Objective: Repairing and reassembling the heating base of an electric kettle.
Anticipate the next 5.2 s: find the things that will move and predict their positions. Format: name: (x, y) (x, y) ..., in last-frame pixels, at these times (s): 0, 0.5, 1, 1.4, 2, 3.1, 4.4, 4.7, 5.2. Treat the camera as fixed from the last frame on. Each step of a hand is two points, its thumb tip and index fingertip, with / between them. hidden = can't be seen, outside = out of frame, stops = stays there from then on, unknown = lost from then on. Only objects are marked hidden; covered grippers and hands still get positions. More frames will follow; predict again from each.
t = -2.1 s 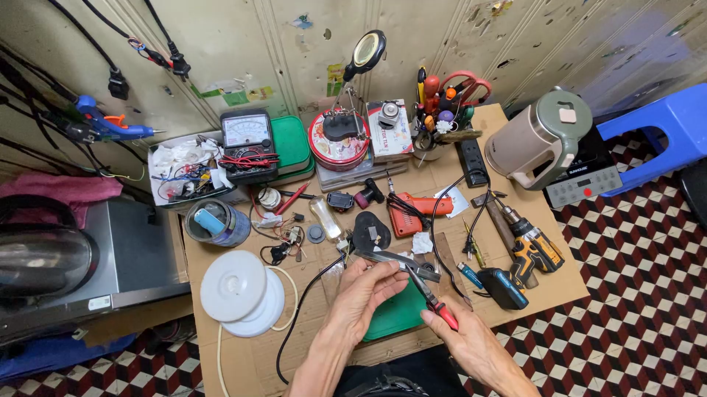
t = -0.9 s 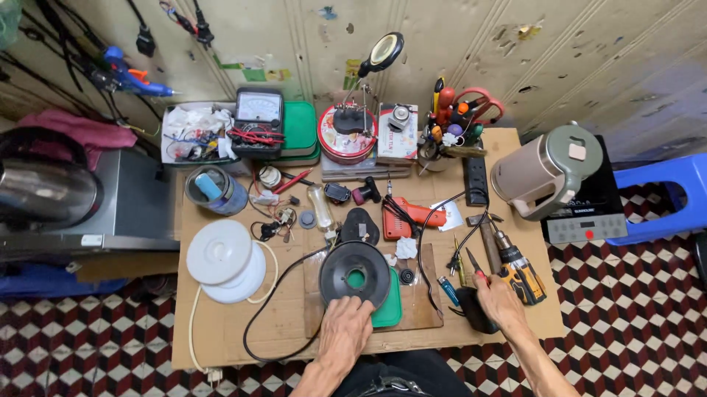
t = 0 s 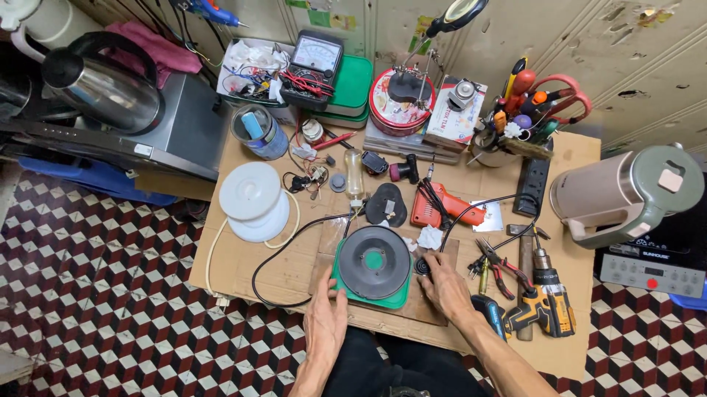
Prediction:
round dark gray kettle base: (373, 261) (373, 261) (371, 260) (379, 261) (405, 239) (393, 265) (407, 256) (404, 260) (402, 263)
small black round kettle connector: (422, 266) (396, 284) (348, 277) (348, 271) (356, 273) (383, 285) (408, 269) (407, 277) (402, 280)
left hand: (342, 291)/(328, 265) (395, 302)/(378, 263) (356, 286)/(342, 269) (346, 280)/(350, 265) (356, 273)/(371, 248) (381, 282)/(390, 258) (390, 274)/(395, 254) (387, 273)/(395, 255) (383, 274)/(392, 256)
right hand: (421, 277)/(425, 254) (415, 281)/(407, 282) (404, 262)/(413, 262) (403, 258)/(416, 258) (435, 259)/(440, 247) (410, 288)/(415, 252) (411, 273)/(426, 251) (418, 276)/(423, 250) (418, 279)/(418, 251)

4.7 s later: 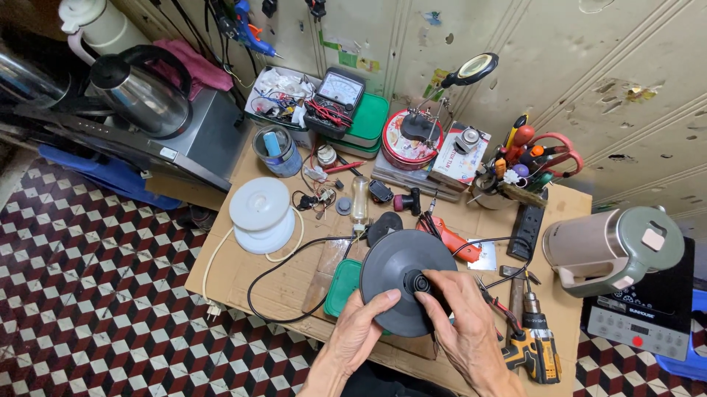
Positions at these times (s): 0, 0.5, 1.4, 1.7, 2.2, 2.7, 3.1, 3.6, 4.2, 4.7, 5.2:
round dark gray kettle base: (410, 281) (407, 284) (407, 284) (408, 284) (400, 280) (403, 282) (403, 282) (401, 282) (388, 273) (396, 288) (402, 284)
small black round kettle connector: (420, 283) (416, 285) (416, 285) (417, 284) (397, 277) (403, 278) (405, 283) (403, 281) (404, 281) (394, 284) (399, 279)
left hand: (392, 293)/(400, 278) (388, 294)/(397, 278) (390, 295)/(399, 278) (390, 295)/(399, 278) (374, 290)/(385, 271) (380, 290)/(389, 272) (381, 294)/(389, 277) (379, 292)/(385, 274) (386, 298)/(387, 294) (383, 322)/(405, 295) (363, 332)/(350, 282)
right hand: (422, 298)/(429, 274) (421, 301)/(423, 274) (415, 301)/(426, 277) (415, 300)/(426, 277) (471, 279)/(474, 263) (441, 277)/(427, 267) (441, 278)/(424, 270) (438, 279)/(424, 268) (428, 278)/(424, 268) (427, 278)/(419, 278) (435, 277)/(426, 269)

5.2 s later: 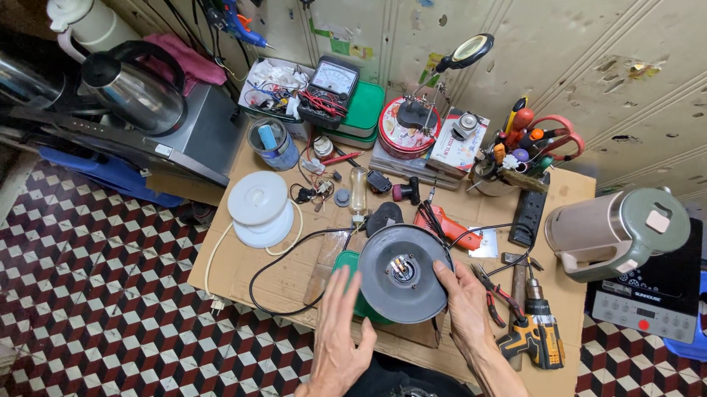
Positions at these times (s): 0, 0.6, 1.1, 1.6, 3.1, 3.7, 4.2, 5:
round dark gray kettle base: (404, 273) (394, 275) (391, 277) (374, 284) (334, 304) (350, 298) (320, 275) (315, 254)
small black round kettle connector: (402, 269) (390, 271) (386, 271) (373, 278) (333, 299) (351, 293) (321, 270) (315, 251)
dark gray plastic cover plate: (384, 216) (384, 216) (384, 216) (384, 216) (372, 214) (378, 209) (389, 252) (378, 285)
left hand: (366, 323)/(352, 273) (386, 284)/(381, 275) (382, 282)/(376, 272) (367, 287)/(362, 275) (324, 306)/(324, 294) (341, 298)/(345, 286) (310, 274)/(314, 270) (309, 256)/(308, 251)
right hand: (438, 265)/(429, 258) (427, 273)/(420, 265) (417, 280)/(412, 279) (440, 270)/(436, 261) (391, 220)/(401, 215) (410, 217)/(408, 224) (419, 271)/(415, 279) (405, 303)/(401, 305)

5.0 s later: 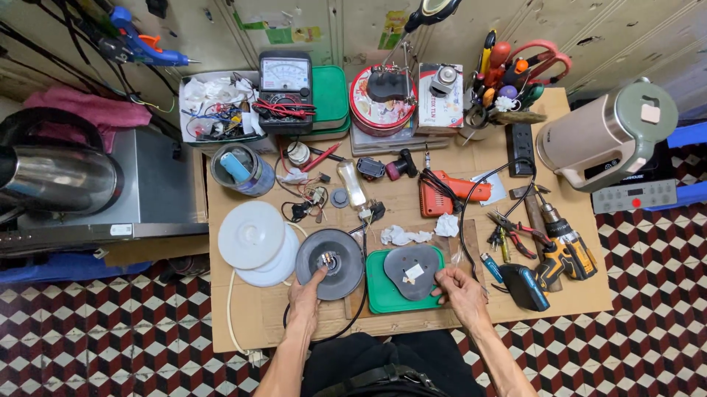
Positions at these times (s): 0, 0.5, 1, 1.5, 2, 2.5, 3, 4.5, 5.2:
round dark gray kettle base: (329, 265) (322, 284) (323, 288) (324, 290) (323, 289) (317, 288) (319, 283) (305, 271) (305, 271)
small black round kettle connector: (328, 261) (321, 280) (321, 285) (323, 287) (322, 286) (316, 285) (317, 281) (303, 267) (303, 267)
left hand: (325, 270)/(320, 264) (318, 289)/(313, 281) (317, 292)/(313, 284) (318, 294)/(314, 288) (318, 294)/(313, 287) (314, 291)/(309, 285) (317, 287)/(314, 282) (283, 309)/(279, 308) (383, 282)/(380, 272)
right hand: (440, 275)/(436, 278) (416, 287)/(424, 290) (435, 287)/(437, 291) (418, 311)/(420, 299) (433, 294)/(436, 282) (433, 297)/(441, 280) (436, 296)/(445, 280) (444, 245)/(445, 238) (412, 234)/(412, 236)

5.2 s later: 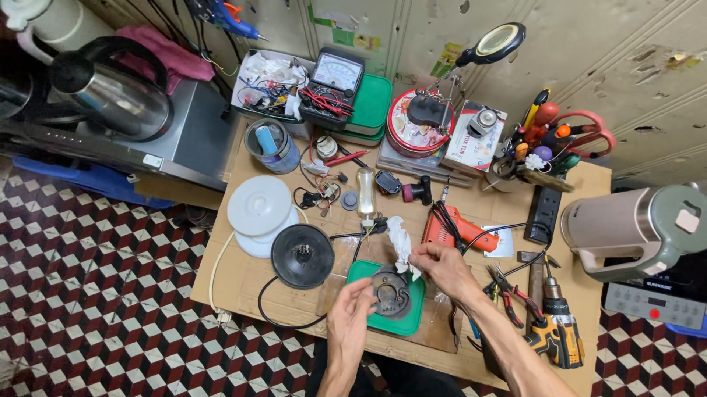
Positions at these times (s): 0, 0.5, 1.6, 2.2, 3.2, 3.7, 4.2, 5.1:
dark gray plastic cover plate: (388, 293) (388, 293) (388, 293) (388, 293) (389, 297) (395, 296) (396, 294) (402, 296)
crumpled white tissue: (402, 247) (400, 282) (406, 305) (421, 310) (392, 272) (410, 278) (414, 279) (419, 286)
left hand: (367, 291)/(369, 282) (388, 308)/(392, 278) (380, 288)/(385, 280) (409, 303)/(414, 293) (404, 316)/(378, 270) (403, 320)/(381, 271) (412, 310)/(371, 271) (412, 316)/(382, 269)
right hand: (413, 259)/(413, 261) (417, 283)/(411, 284) (426, 288)/(421, 280) (430, 296)/(434, 285) (400, 284)/(402, 276) (422, 288)/(417, 280) (418, 296)/(417, 286) (425, 300)/(420, 290)

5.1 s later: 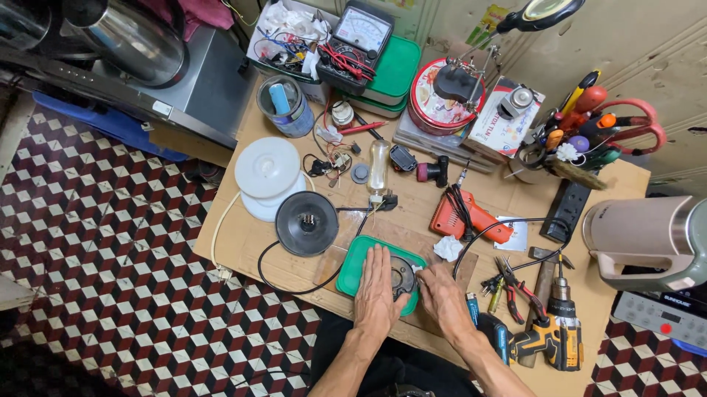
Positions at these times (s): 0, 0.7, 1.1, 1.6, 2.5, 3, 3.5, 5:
dark gray plastic cover plate: (399, 277) (402, 278) (395, 277) (385, 275) (383, 274) (389, 270) (392, 273) (386, 273)
crumpled white tissue: (418, 269) (432, 291) (433, 285) (407, 270) (386, 248) (414, 274) (421, 287) (385, 274)
left hand: (406, 297)/(382, 248) (397, 302)/(391, 247) (410, 296)/(375, 256) (398, 297)/(365, 252) (391, 298)/(373, 246) (386, 300)/(374, 257) (403, 295)/(376, 250) (389, 304)/(370, 258)
right hand: (421, 283)/(418, 273) (427, 305)/(424, 297) (436, 285)/(435, 275) (408, 274)/(408, 265) (393, 254)/(389, 247) (415, 273)/(414, 264) (428, 275)/(427, 268) (392, 285)/(392, 279)

